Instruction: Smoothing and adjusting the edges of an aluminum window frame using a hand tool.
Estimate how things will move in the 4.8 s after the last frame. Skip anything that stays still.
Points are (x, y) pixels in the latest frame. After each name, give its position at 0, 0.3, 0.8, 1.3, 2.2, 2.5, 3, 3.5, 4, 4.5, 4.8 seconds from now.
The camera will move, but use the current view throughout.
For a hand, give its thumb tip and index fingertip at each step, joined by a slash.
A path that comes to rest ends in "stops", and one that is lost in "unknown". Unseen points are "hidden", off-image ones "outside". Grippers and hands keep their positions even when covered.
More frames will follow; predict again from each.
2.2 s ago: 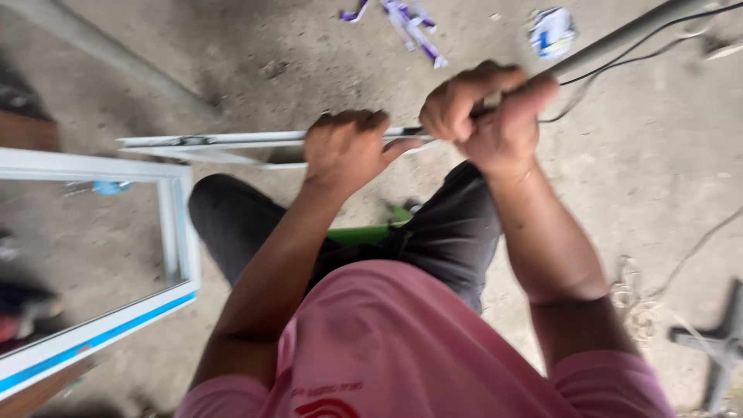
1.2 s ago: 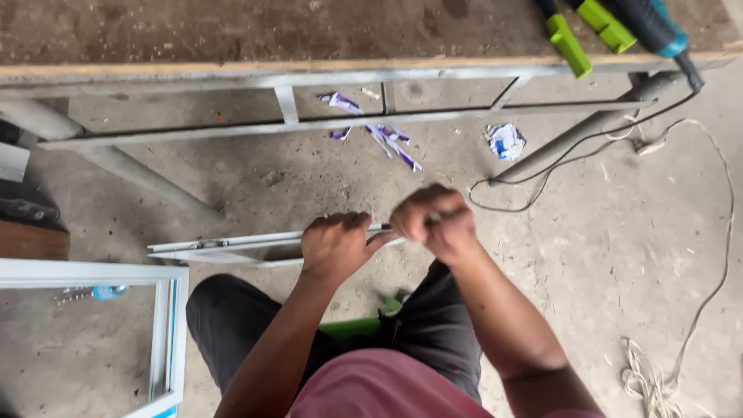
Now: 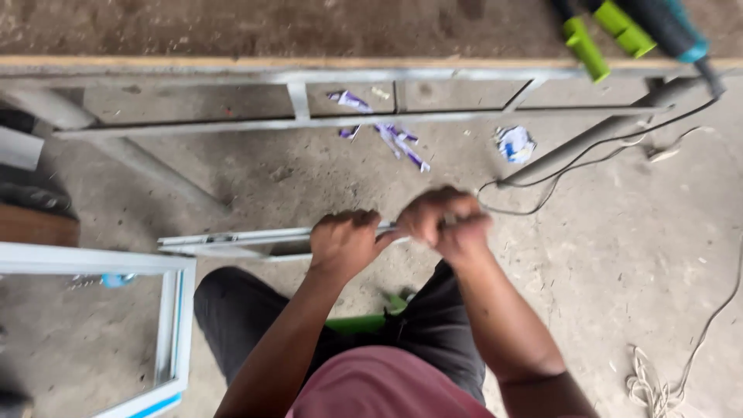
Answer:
small white aluminum window frame: (296, 242) (288, 248) (297, 257) (311, 277) (307, 257) (297, 221) (294, 183) (305, 186) (300, 194) (307, 190) (307, 196)
flat metal hand file: (447, 219) (433, 213) (422, 206) (421, 193) (435, 241) (412, 171) (409, 122) (438, 118) (432, 136) (431, 148) (441, 145)
left hand: (400, 239)/(364, 235) (401, 237)/(365, 230) (398, 239)/(368, 227) (400, 238)/(375, 218) (383, 242)/(354, 230) (377, 204)/(353, 192) (372, 162)/(344, 153) (372, 176)/(355, 168) (367, 181)/(354, 174) (372, 179)/(355, 174) (374, 182)/(356, 177)
right hand: (446, 207)/(428, 244) (454, 186)/(428, 230) (437, 201)/(405, 214) (421, 204)/(391, 221) (440, 236)/(415, 244) (414, 178)/(404, 177) (404, 124)/(403, 133) (425, 119)/(419, 130) (423, 139)/(414, 147) (439, 140)/(430, 149) (440, 140)/(431, 149)

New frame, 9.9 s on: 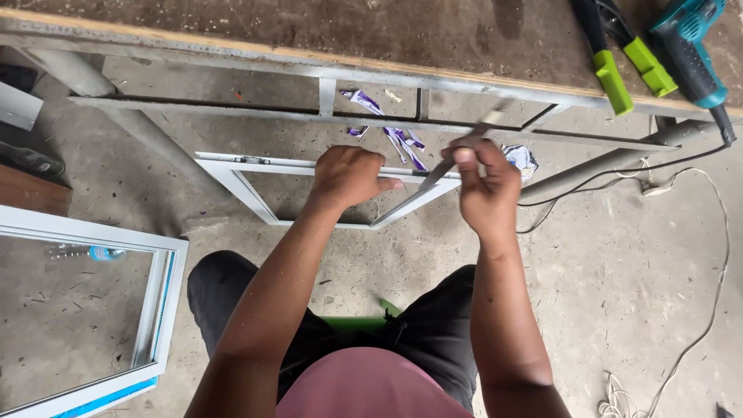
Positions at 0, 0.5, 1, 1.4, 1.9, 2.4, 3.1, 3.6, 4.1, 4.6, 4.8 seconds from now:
small white aluminum window frame: (327, 189) (326, 190) (325, 193) (324, 195) (326, 191) (321, 195) (327, 196) (325, 197) (326, 202) (328, 212) (326, 224)
flat metal hand file: (459, 151) (484, 145) (463, 150) (465, 160) (457, 148) (465, 152) (468, 158) (511, 166) (499, 188) (513, 202) (529, 222)
left hand: (394, 187)/(377, 172) (392, 189)/(377, 172) (394, 189)/(375, 173) (391, 188)/(376, 172) (393, 187)/(376, 172) (393, 188)/(377, 173) (393, 192)/(376, 175) (392, 198)/(375, 184) (395, 205)/(373, 193) (398, 216)/(369, 212) (395, 233)/(369, 223)
right hand: (465, 149)/(452, 155) (475, 148)/(458, 155) (457, 151)/(443, 162) (457, 155)/(444, 166) (454, 152)/(440, 164) (463, 152)/(449, 162) (458, 154)/(445, 162) (516, 169)/(501, 164) (492, 186)/(487, 187) (506, 201)/(519, 190) (517, 224)/(534, 216)

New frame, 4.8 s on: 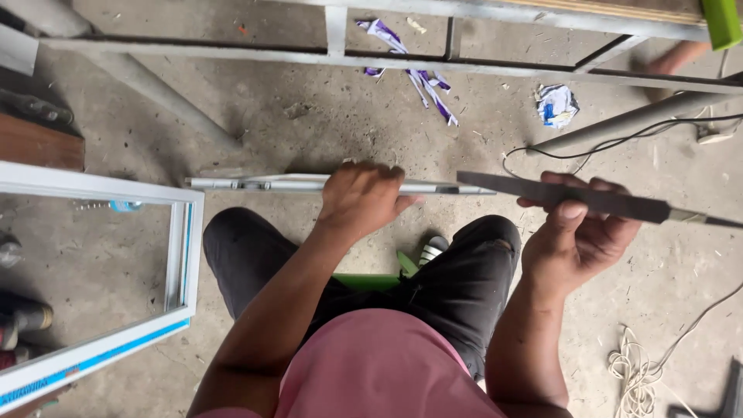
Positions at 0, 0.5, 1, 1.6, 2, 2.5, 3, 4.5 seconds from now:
flat metal hand file: (586, 200) (545, 224) (519, 193) (501, 182) (517, 189) (508, 173) (514, 182) (537, 188)
right hand: (572, 203)/(593, 192) (509, 219)/(525, 219) (477, 184)/(488, 182) (473, 183)/(482, 184) (485, 185)/(492, 188) (497, 175)/(498, 175) (500, 172)/(499, 174) (511, 181)/(515, 175)

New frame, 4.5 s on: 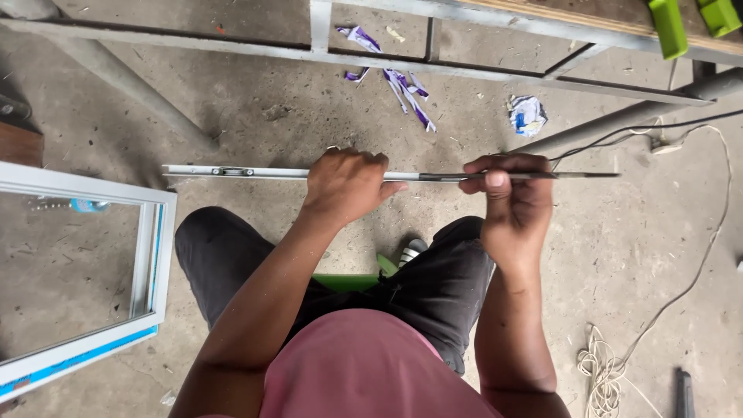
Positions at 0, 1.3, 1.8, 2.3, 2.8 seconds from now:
flat metal hand file: (517, 175) (483, 166) (520, 164) (517, 171) (486, 168)
right hand: (493, 168)/(496, 164) (469, 160)/(469, 161) (498, 158)/(500, 157) (492, 169)/(494, 169) (467, 164)/(468, 164)

